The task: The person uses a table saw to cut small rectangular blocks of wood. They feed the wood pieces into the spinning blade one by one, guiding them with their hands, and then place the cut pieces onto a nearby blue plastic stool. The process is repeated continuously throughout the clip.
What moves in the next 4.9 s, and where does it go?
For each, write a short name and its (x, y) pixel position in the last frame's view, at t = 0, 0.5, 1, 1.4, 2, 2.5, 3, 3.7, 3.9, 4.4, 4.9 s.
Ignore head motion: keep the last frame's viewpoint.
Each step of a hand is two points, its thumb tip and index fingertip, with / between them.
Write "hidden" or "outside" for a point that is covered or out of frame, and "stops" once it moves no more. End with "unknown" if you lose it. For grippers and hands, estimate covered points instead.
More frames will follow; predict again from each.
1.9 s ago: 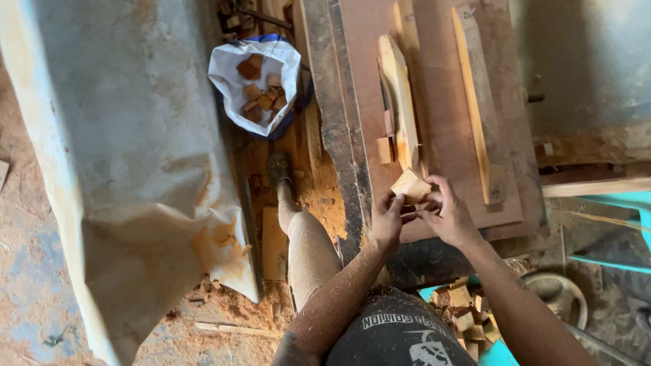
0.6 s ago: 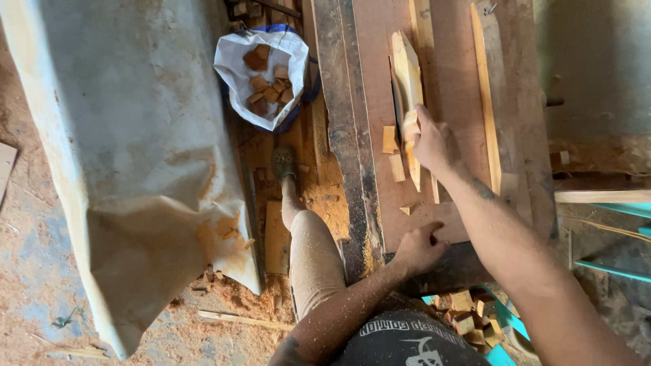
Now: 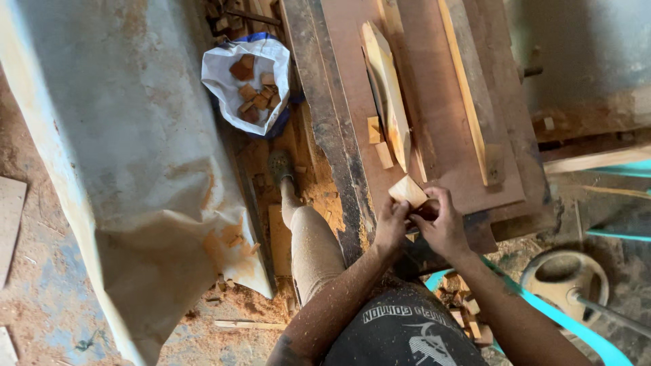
pale wooden block: (408, 192) (425, 200) (406, 169) (393, 148) (394, 115) (399, 214) (359, 189) (308, 204) (293, 198) (283, 176) hidden
thin rectangular wood offcut: (384, 156) (387, 165) (358, 194) (358, 194) (358, 194) (358, 194) (358, 194) (358, 194) (358, 194) hidden hidden
left hand: (402, 203)/(406, 193) (401, 193)/(399, 171) (401, 201)/(391, 181) (413, 192)/(391, 160) (430, 248)/(425, 232) (390, 225)/(395, 223) (345, 180)/(348, 174) (299, 212)/(302, 214) (286, 208)/(289, 206) (274, 190)/(275, 186) (310, 186)/(299, 178)
right hand: (413, 215)/(429, 192) (435, 209)/(427, 177) (409, 181)/(411, 151) (400, 157)/(401, 129) (397, 124)/(397, 95) (407, 232)/(415, 199) (422, 256)/(425, 234) (374, 213)/(389, 183) (375, 233)/(376, 205) (351, 244)/(342, 223) (416, 293)/(414, 296)

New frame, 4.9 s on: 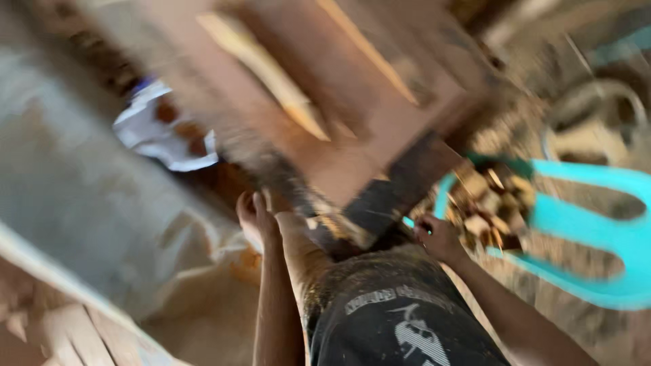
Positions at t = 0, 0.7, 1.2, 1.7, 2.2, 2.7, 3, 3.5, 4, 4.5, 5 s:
dark-sided wooden block: hidden hidden (520, 183) (373, 198) (277, 163) (257, 150) (247, 141) (228, 111) (295, 173) (302, 192) (276, 153)
left hand: (256, 195)/(246, 193) (341, 200)/(314, 182) (371, 211)/(356, 193) (359, 203)/(365, 196) (301, 196)/(286, 180) (307, 181)/(266, 163) (306, 189)/(271, 172) (330, 213)/(317, 190) (308, 192)/(319, 185) (286, 190)/(297, 174) (314, 188)/(282, 167)
right hand: (416, 229)/(418, 230) (480, 163)/(505, 164) (534, 192)/(522, 169) (391, 226)/(376, 173) (290, 178)/(266, 142) (265, 164)/(242, 130) (261, 152)/(238, 119) (240, 123)/(218, 89) (297, 193)/(285, 157) (317, 203)/(282, 175) (285, 164)/(260, 134)

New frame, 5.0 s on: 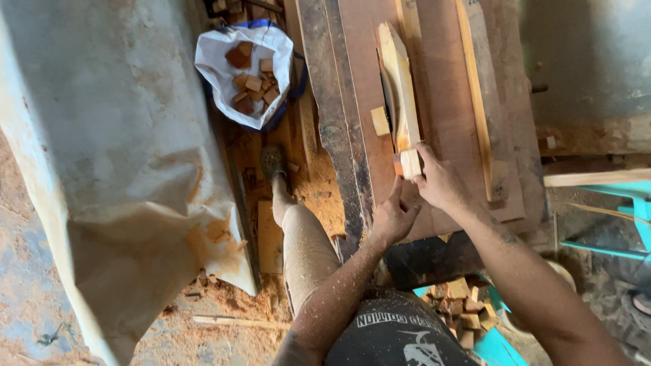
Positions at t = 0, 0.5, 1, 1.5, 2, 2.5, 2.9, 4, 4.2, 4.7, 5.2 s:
dark-sided wooden block: (409, 164) (404, 144) (403, 126) (407, 131) (356, 154) (349, 169) (388, 195) (403, 148) (403, 140) (410, 171) (416, 213)
left hand: (417, 209)/(394, 175) (414, 191)/(389, 159) (415, 216)/(399, 190) (400, 220)/(393, 206) (359, 161)/(346, 151) (342, 158)/(345, 150) (376, 187)/(382, 179) (422, 191)/(399, 159) (430, 205)/(410, 174) (417, 218)/(418, 212) (406, 203)/(416, 196)
right hand: (415, 177)/(416, 143) (410, 156)/(411, 121) (409, 136)/(411, 103) (411, 143)/(411, 113) (411, 228)/(429, 190) (427, 257)/(430, 239) (398, 214)/(405, 175) (409, 160)/(412, 129) (409, 149)/(412, 117) (417, 180)/(419, 150) (430, 221)/(424, 187)

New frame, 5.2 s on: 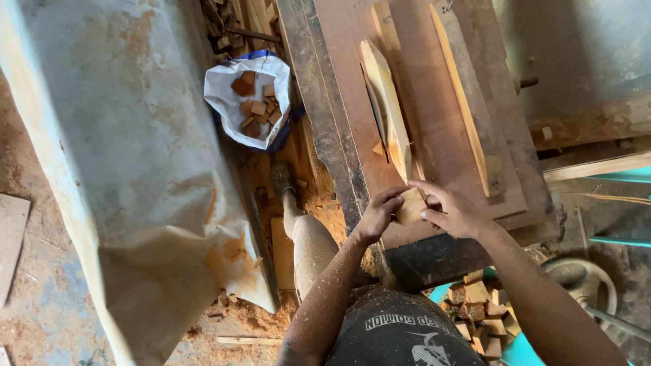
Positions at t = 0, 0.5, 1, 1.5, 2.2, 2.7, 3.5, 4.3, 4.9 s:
dark-sided wooden block: (410, 205) (395, 166) (390, 152) (388, 130) (405, 204) (304, 169) hidden hidden hidden
left hand: (399, 197)/(409, 190) (411, 202)/(394, 176) (409, 191)/(387, 161) (433, 240)/(426, 218) (389, 224)/(384, 212) (299, 187)/(299, 181) (334, 175)/(342, 174) (367, 215)/(371, 213) (378, 230)/(376, 224)
right hand: (423, 212)/(415, 180) (403, 177)/(402, 144) (396, 162)/(396, 133) (398, 136)/(392, 109) (414, 218)/(415, 185) (426, 256)/(425, 235) (461, 301)/(463, 288) (435, 240)/(432, 244) (480, 263)/(500, 273)

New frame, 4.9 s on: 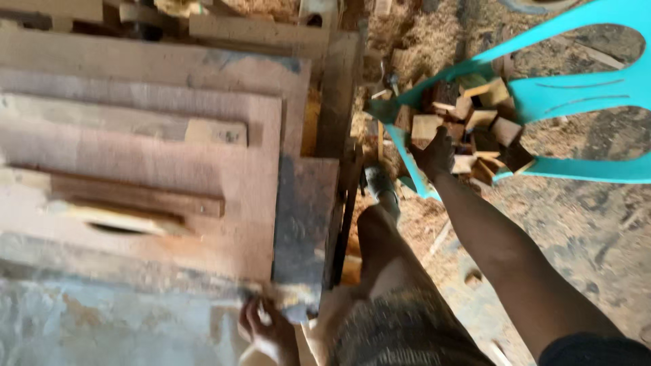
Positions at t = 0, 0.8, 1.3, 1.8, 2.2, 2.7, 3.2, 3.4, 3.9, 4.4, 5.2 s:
orange wooden block: hidden (326, 272) (195, 342) (165, 321) (170, 313) (139, 320) (102, 300) (106, 299) (231, 293) (203, 307) (155, 301)
left hand: (267, 299)/(259, 299) (301, 293)/(310, 278) (214, 332)/(220, 320) (220, 323)/(207, 305) (227, 327)/(197, 308) (217, 343)/(193, 320) (240, 365)/(237, 333) (246, 346)/(246, 319) (222, 300)/(235, 274) (216, 311)/(213, 292) (210, 318)/(180, 299)
right hand: (409, 149)/(439, 128) (352, 280)/(307, 247) outside/(153, 355) (185, 327)/(145, 310) (177, 332)/(141, 310) (157, 321)/(113, 312) (115, 306)/(77, 289) (118, 300)/(73, 294) (237, 309)/(226, 287) (212, 331)/(176, 310) (169, 308)/(128, 296)

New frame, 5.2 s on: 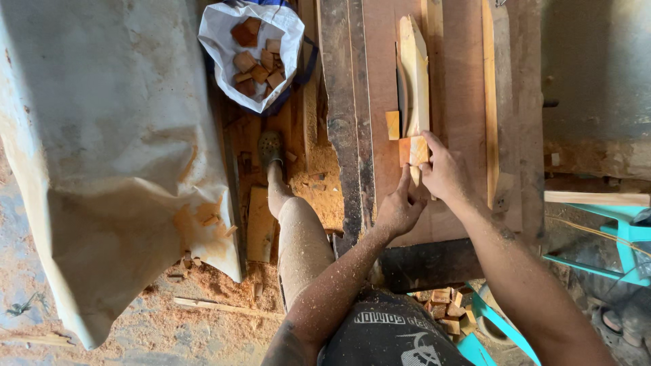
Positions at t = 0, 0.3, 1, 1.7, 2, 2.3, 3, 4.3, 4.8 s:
orange wooden block: (414, 150) (413, 134) (426, 146) (423, 183) (413, 164) (414, 143) (422, 156) (423, 184) (431, 176)
left hand: (422, 202)/(401, 164) (433, 218)/(422, 189) (429, 239)/(431, 230) (408, 185)/(413, 179) (423, 201)/(407, 172) (427, 187)/(411, 156) (436, 241)/(437, 238) (427, 220)/(419, 203) (419, 215)/(408, 198)
right hand: (420, 167)/(424, 131) (422, 148)/(424, 113) (436, 162)/(435, 131) (434, 200)/(438, 164) (421, 177)/(427, 143) (421, 153)/(428, 119) (431, 170)/(433, 136) (430, 194)/(432, 163) (436, 191)/(442, 156)

